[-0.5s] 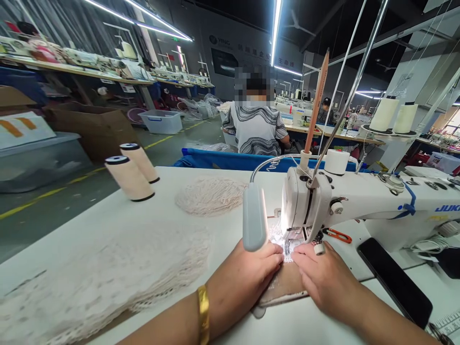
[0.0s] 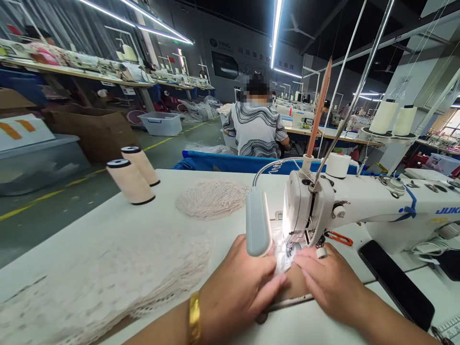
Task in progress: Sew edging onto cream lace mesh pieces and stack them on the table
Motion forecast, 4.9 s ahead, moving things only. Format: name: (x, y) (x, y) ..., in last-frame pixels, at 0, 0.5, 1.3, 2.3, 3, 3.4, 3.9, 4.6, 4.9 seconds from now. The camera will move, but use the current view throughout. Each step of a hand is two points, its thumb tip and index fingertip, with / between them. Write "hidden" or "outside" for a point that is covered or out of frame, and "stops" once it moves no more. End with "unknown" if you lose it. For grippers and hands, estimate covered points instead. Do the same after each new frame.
cream lace mesh piece: (281, 253) (293, 291) (291, 281) (285, 253) (280, 241) (278, 252) (265, 293) (289, 316) (289, 318)
left hand: (276, 271)/(268, 283) (276, 275)/(277, 292) (280, 271)/(287, 281) (273, 276)/(286, 289) (276, 265)/(287, 258) (268, 278)/(268, 278) (257, 265)/(257, 262) (280, 280)/(285, 282) (269, 280)/(291, 271)
right hand: (310, 271)/(291, 267) (314, 271)/(305, 282) (312, 274)/(295, 278) (306, 279)/(295, 285) (310, 268)/(291, 255) (299, 284)/(279, 279) outside (296, 285)/(292, 286) (299, 283)/(295, 289)

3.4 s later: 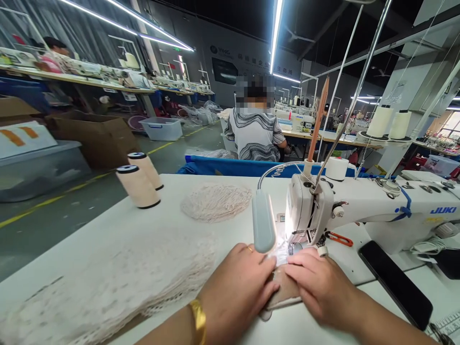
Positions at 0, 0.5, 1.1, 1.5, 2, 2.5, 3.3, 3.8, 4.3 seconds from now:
cream lace mesh piece: (280, 253) (268, 293) (292, 313) stops
left hand: (271, 278)/(272, 278) (260, 266)/(261, 263) (283, 278)/(288, 281) (273, 279)/(294, 270) (275, 275)/(289, 278) unknown
right hand: (302, 283)/(282, 279) (275, 344)/outside (298, 284)/(295, 285) (302, 282)/(298, 288) (302, 280)/(300, 291) (303, 283)/(298, 293) (300, 282)/(298, 295) (301, 288)/(292, 284) (300, 280)/(297, 288)

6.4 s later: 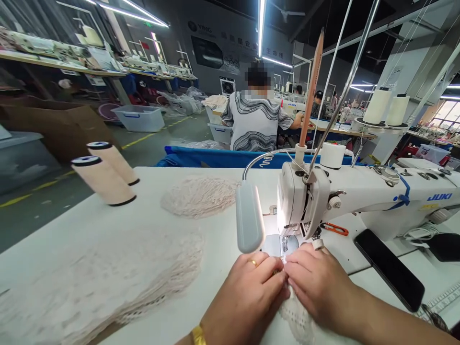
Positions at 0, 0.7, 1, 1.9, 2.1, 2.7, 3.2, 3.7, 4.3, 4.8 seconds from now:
cream lace mesh piece: (295, 305) (298, 288) (296, 285) (289, 248) (290, 248) (290, 263) (292, 258) (292, 255) (292, 251) (288, 253)
left hand: (286, 280)/(283, 291) (280, 276)/(289, 270) (280, 277)/(290, 269) (274, 268)/(288, 269) (283, 259)/(283, 271) (282, 278)/(280, 297) (277, 271)/(283, 283) (277, 268)/(276, 287) (275, 257)/(284, 264) (280, 256)/(273, 251)
right hand: (295, 276)/(288, 284) (299, 259)/(284, 263) (298, 259)/(285, 263) (300, 256)/(296, 261) (297, 252)/(294, 258) (284, 305)/(296, 290) (287, 285)/(291, 280) (289, 277)/(293, 277) (290, 266)/(287, 258) (290, 263)/(286, 257)

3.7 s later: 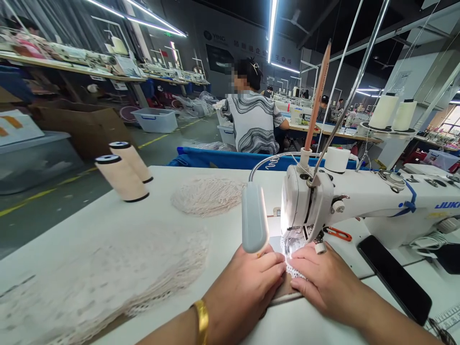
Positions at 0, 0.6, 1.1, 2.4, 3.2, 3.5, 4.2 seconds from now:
cream lace mesh piece: (294, 259) (294, 255) (291, 257) (282, 261) stops
left hand: (279, 271)/(277, 290) (278, 260)/(286, 268) (282, 259)/(275, 254) (276, 265)/(275, 277) (280, 274)/(287, 282) (279, 272)/(288, 279) (279, 274)/(288, 285)
right hand: (291, 281)/(294, 282) (292, 269)/(289, 261) (292, 267)/(289, 260) (304, 278)/(294, 285) (305, 280)/(293, 286) (305, 280)/(294, 285) (305, 280)/(296, 285)

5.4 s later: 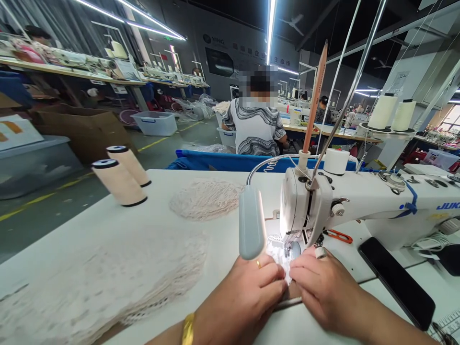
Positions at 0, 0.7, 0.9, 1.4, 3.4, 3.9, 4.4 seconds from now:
cream lace mesh piece: (281, 259) (279, 249) (277, 243) (281, 245) (266, 266) (235, 216) (217, 188)
left hand: (273, 285)/(282, 302) (274, 273)/(287, 287) (277, 265)/(288, 274) (277, 260)/(282, 268) unknown
right hand: (304, 285)/(292, 291) (306, 274)/(295, 278) (302, 266)/(291, 262) (302, 264)/(286, 256) (290, 295)/(274, 295) (289, 287)/(281, 296) (290, 288)/(279, 299)

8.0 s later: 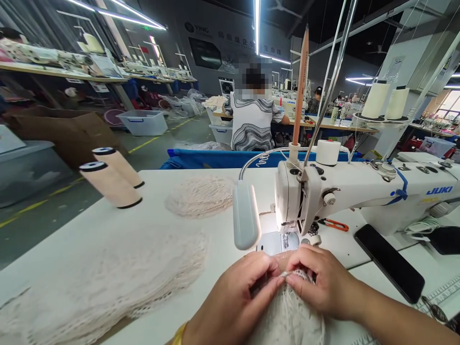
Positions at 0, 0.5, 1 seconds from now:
cream lace mesh piece: (289, 312) (287, 317) (290, 303)
left hand: (282, 273)/(270, 292) (274, 281)/(278, 294) (284, 272)/(277, 277)
right hand: (287, 281)/(288, 280) (288, 294)/(285, 290) (292, 265)/(292, 273)

